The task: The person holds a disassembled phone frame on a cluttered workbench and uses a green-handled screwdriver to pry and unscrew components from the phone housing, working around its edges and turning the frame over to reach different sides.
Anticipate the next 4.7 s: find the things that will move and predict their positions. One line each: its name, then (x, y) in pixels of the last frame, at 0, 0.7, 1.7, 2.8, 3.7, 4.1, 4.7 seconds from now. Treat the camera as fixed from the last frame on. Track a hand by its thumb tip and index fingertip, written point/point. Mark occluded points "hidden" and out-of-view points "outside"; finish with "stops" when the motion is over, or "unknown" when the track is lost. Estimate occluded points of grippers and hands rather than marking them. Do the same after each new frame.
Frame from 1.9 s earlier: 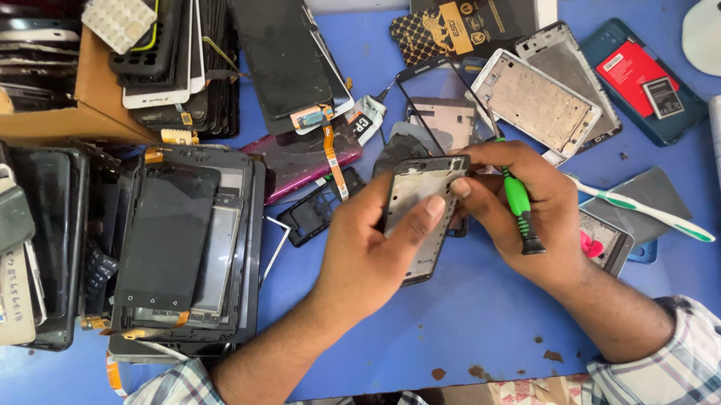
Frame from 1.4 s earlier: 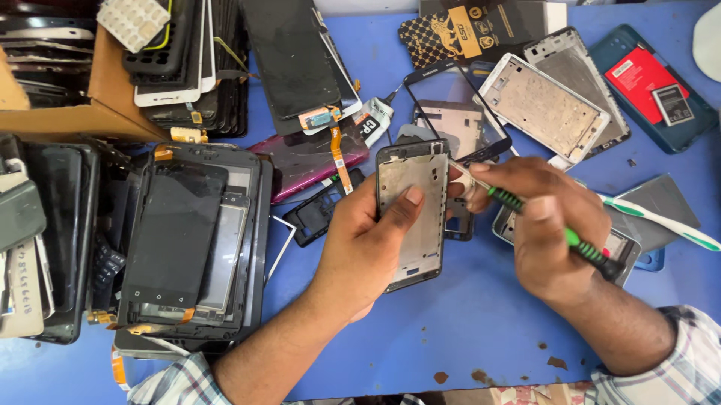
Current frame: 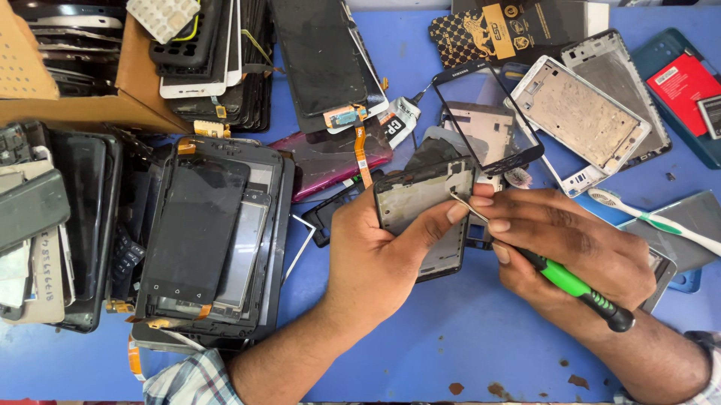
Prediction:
black-edged metal phone frame: (426, 220) (419, 221) (415, 223) (417, 268) (390, 280) (393, 289) (368, 312)
green-handled screwdriver: (548, 267) (536, 273) (524, 268) (539, 299) outside outside outside
left hand: (458, 210)/(453, 189) (455, 201)/(464, 181) (447, 203)/(455, 184) (409, 225)/(440, 212) (357, 219)/(430, 218) (392, 233)/(420, 230) (360, 260)/(397, 255)
right hand: (492, 236)/(502, 217) (481, 228)/(493, 212) (473, 228)/(480, 211) (500, 288)/(491, 265) outside outside outside

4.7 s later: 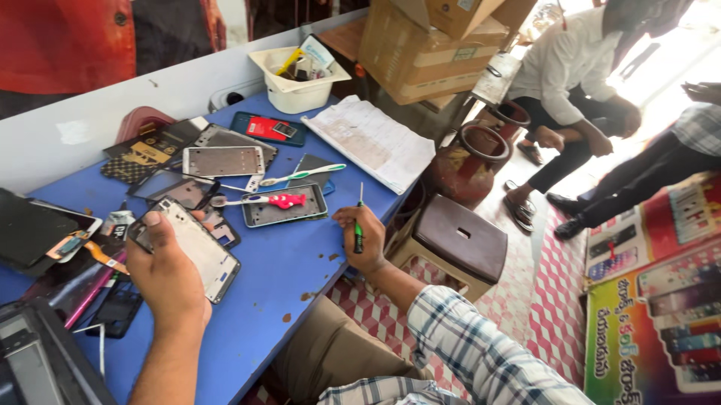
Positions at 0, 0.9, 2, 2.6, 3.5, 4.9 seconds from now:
black-edged metal phone frame: (189, 250) (183, 239) (169, 192) (179, 186) (193, 200) (206, 206)
green-handled screwdriver: (359, 223) (350, 212) (205, 142) (214, 144) (222, 157) (228, 156)
left hand: (151, 211)/(178, 213) (112, 213)/(142, 194) (95, 179)/(144, 165) (120, 165)/(165, 162) (139, 172)/(175, 177) (162, 169)/(195, 176)
right hand: (348, 215)/(339, 209) (341, 202)/(330, 196) (177, 164)/(171, 142) (187, 167)/(188, 146) (200, 184)/(202, 166) (209, 167)/(207, 162)

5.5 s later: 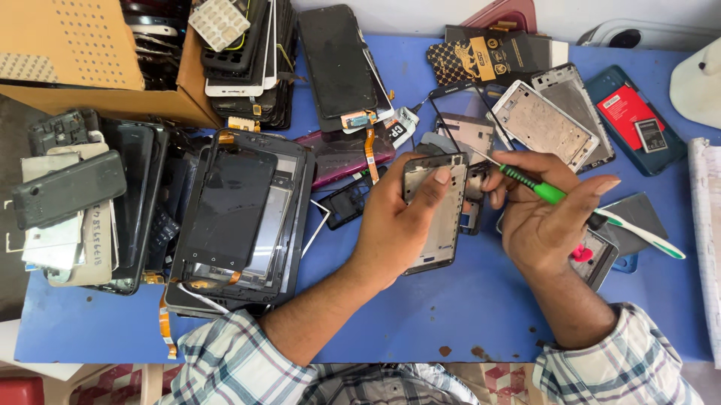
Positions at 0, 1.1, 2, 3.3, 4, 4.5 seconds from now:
black-edged metal phone frame: (433, 214) (417, 201) (420, 202) (417, 200) (425, 206) (427, 204)
green-handled screwdriver: (539, 188) (517, 204) (517, 205) (507, 215) (498, 221) (516, 218)
left hand: (447, 172)/(451, 173) (435, 169)/(432, 161) (446, 177)/(436, 164) (446, 180)/(428, 165) (452, 185)/(435, 175) (431, 163)/(443, 165)
right hand: (614, 185)/(502, 171) (480, 182)/(476, 174) (477, 185)/(473, 182) (459, 194)/(467, 181) (457, 197)/(467, 179) (504, 209)/(477, 189)

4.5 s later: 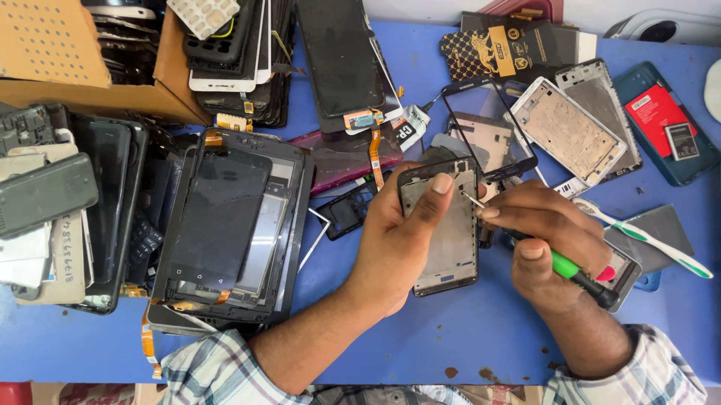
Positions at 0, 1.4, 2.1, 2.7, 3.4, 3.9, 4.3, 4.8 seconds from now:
green-handled screwdriver: (546, 254) (529, 259) (531, 261) (524, 259) (517, 260) (515, 259) (536, 260) (551, 253)
left hand: (448, 183)/(459, 182) (460, 196)/(471, 172) (452, 194)/(461, 183) (472, 211)/(455, 179) (468, 207)/(450, 187) (472, 204)/(457, 186) (430, 171)/(444, 197) (377, 161)/(465, 182)
right hand: (536, 246)/(499, 213) (496, 225)/(497, 208) (495, 225)/(495, 213) (485, 223)/(493, 212) (480, 218)/(489, 214) (481, 219)/(484, 216) (511, 223)/(499, 216) (536, 226)/(511, 201)

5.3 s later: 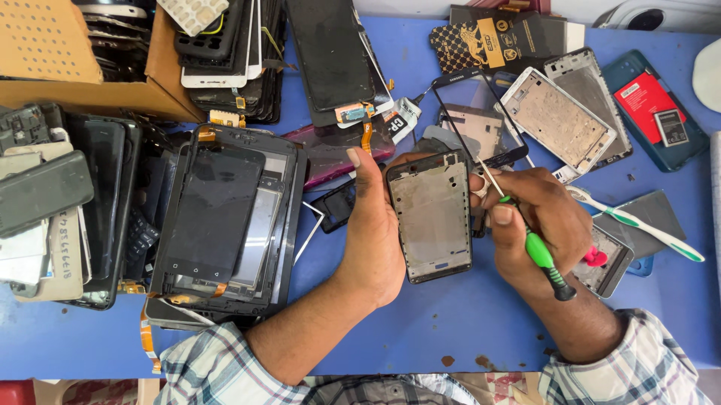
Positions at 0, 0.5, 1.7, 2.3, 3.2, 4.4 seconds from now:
green-handled screwdriver: (531, 236) (521, 237) (515, 241) (518, 236) (522, 240) (509, 248)
left hand: (353, 152)/(454, 165) (364, 162)/(434, 150) (381, 156)/(430, 171) (392, 159)/(422, 200) (466, 196)/(461, 180) (461, 192)/(453, 181)
right hand: (500, 198)/(500, 176) (486, 201)/(493, 182) (474, 203)/(487, 189) (475, 202)/(481, 185) (479, 210)/(485, 196) (467, 208)/(484, 199)

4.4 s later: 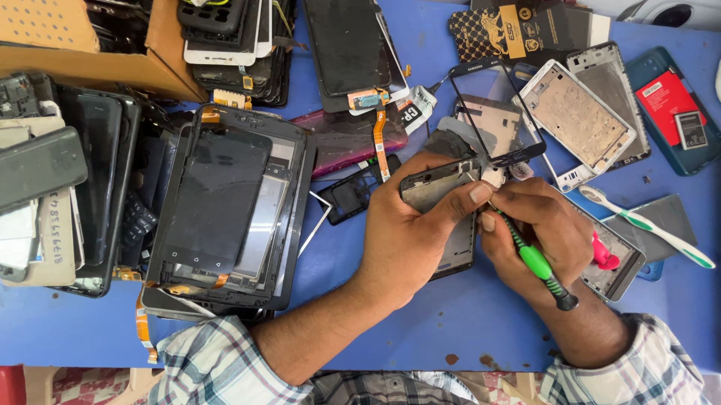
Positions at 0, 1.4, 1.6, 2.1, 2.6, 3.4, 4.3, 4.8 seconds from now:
green-handled screwdriver: (525, 250) (541, 247) (540, 248) (543, 251) (525, 250) (519, 253) stops
left hand: (481, 190)/(471, 177) (491, 197)/(483, 179) (492, 197)/(484, 179) (492, 199)/(484, 178) (477, 191)/(469, 176) (476, 190)/(465, 180) stops
right hand: (483, 206)/(502, 197) (503, 212)/(507, 201) (498, 212)/(506, 199) (499, 208)/(510, 200) (477, 207)/(489, 198) (478, 207)/(491, 202) (478, 204)/(491, 196) (486, 204)/(497, 196)

